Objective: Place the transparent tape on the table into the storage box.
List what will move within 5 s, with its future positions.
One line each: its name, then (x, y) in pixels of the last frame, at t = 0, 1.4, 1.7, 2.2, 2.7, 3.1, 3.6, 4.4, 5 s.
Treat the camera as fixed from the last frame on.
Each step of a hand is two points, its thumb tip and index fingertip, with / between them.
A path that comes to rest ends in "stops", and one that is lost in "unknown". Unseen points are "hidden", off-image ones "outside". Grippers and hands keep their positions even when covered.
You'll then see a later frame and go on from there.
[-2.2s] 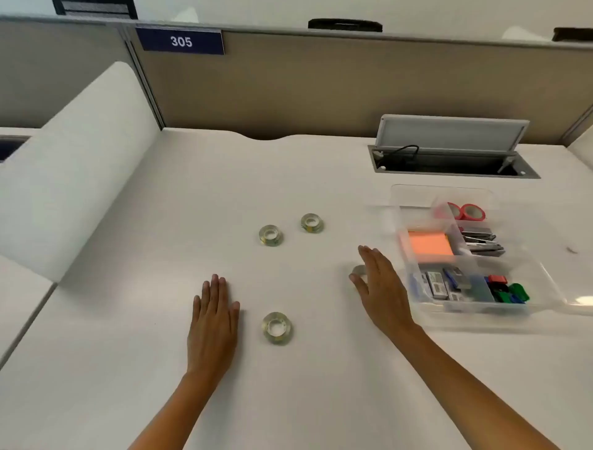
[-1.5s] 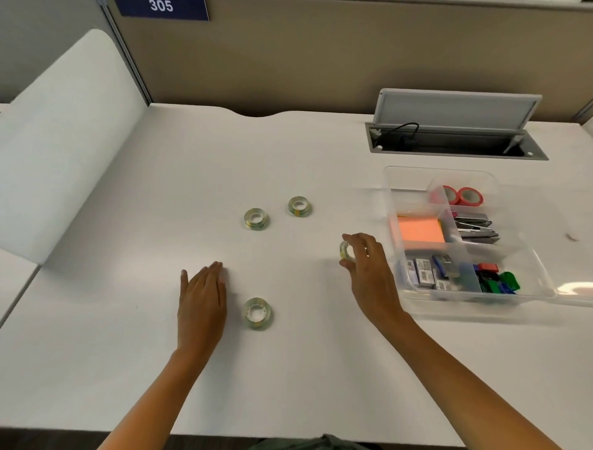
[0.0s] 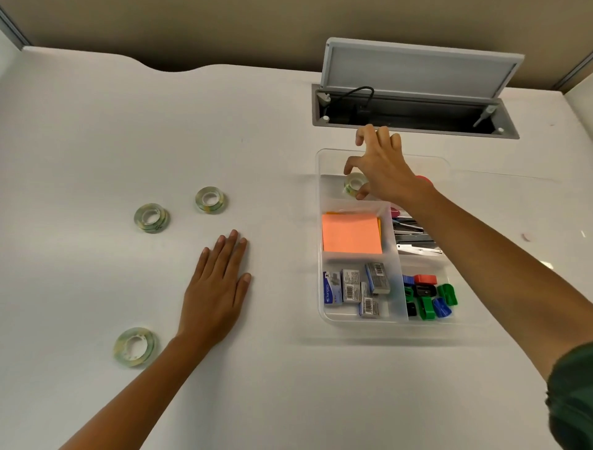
small clear tape roll: (210, 199) (218, 189) (314, 147) (333, 181) stops
small clear tape roll: (136, 347) (136, 347) (136, 347) (136, 347) (136, 347) (136, 347) (136, 347) (141, 343) (302, 247)
left hand: (245, 274)/(238, 238) (224, 274)/(209, 238) (222, 274)/(211, 240) (223, 276)/(212, 241) (222, 276)/(211, 241) (222, 276)/(211, 241) (138, 284)/(136, 256) (95, 321)/(71, 291) (204, 296)/(199, 261)
right hand: (354, 190)/(353, 169) (219, 201)/(207, 176) (306, 161)/(323, 133) (324, 193)/(334, 172) (326, 188)/(336, 173) (331, 187)/(338, 169) (253, 245)/(249, 233) (135, 362)/(126, 320) (284, 259)/(314, 234)

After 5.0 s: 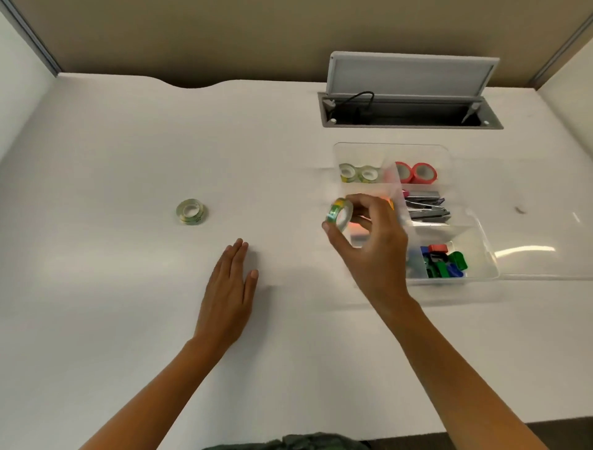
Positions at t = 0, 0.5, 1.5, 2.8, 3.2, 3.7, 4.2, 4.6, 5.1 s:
small clear tape roll: (340, 214) (389, 154) (371, 175) (374, 180) stops
small clear tape roll: (191, 212) (191, 212) (191, 212) (196, 211) (200, 219) (263, 227) (361, 181) (366, 164) (356, 170)
left hand: (253, 270)/(244, 241) (299, 251)/(287, 225) (297, 249)/(289, 224) (204, 222)/(189, 195) (210, 228)/(193, 205) (278, 239)/(267, 211) (370, 195)/(361, 166) (373, 173)/(367, 150) (358, 176)/(360, 161)
right hand: (328, 223)/(350, 202) (379, 160)/(386, 141) (378, 177)/(365, 171) (287, 287)/(299, 251) (289, 284)/(298, 253) (338, 310)/(335, 301) (382, 335)/(376, 295) (386, 334)/(373, 293) (387, 332)/(373, 293)

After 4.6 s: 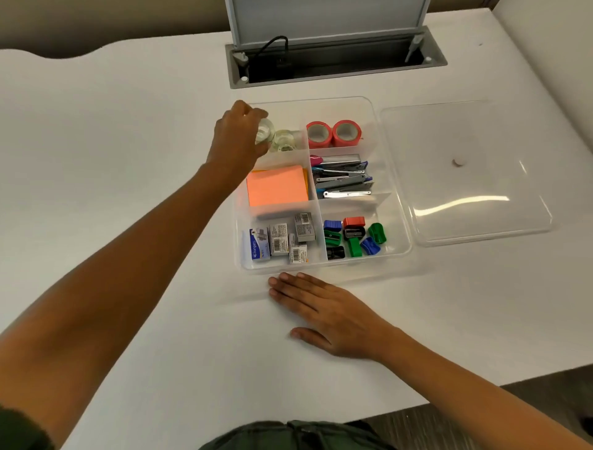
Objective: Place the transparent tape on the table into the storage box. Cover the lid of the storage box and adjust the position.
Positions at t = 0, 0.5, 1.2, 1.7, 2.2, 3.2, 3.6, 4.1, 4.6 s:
small clear tape roll: (262, 132) (261, 139) (262, 147) stops
clear plastic box lid: (458, 164) (458, 164) (458, 164) (458, 164) (458, 164) (458, 164) (458, 164) (547, 109) (514, 91)
left hand: (270, 142)/(261, 113) (262, 147)/(265, 127) (251, 145)/(262, 135) (243, 182)/(241, 159) (250, 238)/(249, 213) (463, 241)/(455, 206) (462, 247)/(447, 214) (581, 166)/(559, 146) (537, 94)/(516, 105)
right hand: (289, 328)/(276, 284) (291, 326)/(276, 284) (291, 327)/(276, 285) (311, 302)/(295, 285) (395, 255)/(386, 243) (528, 208)/(564, 202) (532, 191)/(541, 205) outside (487, 176)/(514, 150)

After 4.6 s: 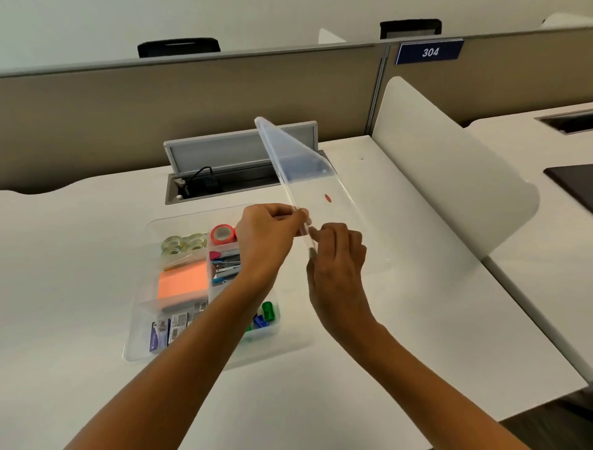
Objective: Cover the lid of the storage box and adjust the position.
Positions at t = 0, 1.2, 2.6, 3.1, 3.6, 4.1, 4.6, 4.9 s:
clear plastic box lid: (327, 199) (212, 261) (201, 267) (202, 268) (201, 266) (211, 269) (214, 274) (214, 273)
left hand: (303, 206)/(303, 212) (131, 291)/(136, 295) (125, 340)/(125, 346) (129, 346)/(136, 356) (116, 304)/(117, 305) (150, 217)/(150, 225) (157, 222)/(152, 228) (156, 223)/(152, 228)
right hand: (301, 260)/(314, 241) (280, 292)/(286, 282) (272, 321)/(275, 314) (276, 318)/(272, 320) (275, 277)/(283, 278) (249, 201)/(255, 204) (249, 206)/(252, 211) (249, 207)/(252, 212)

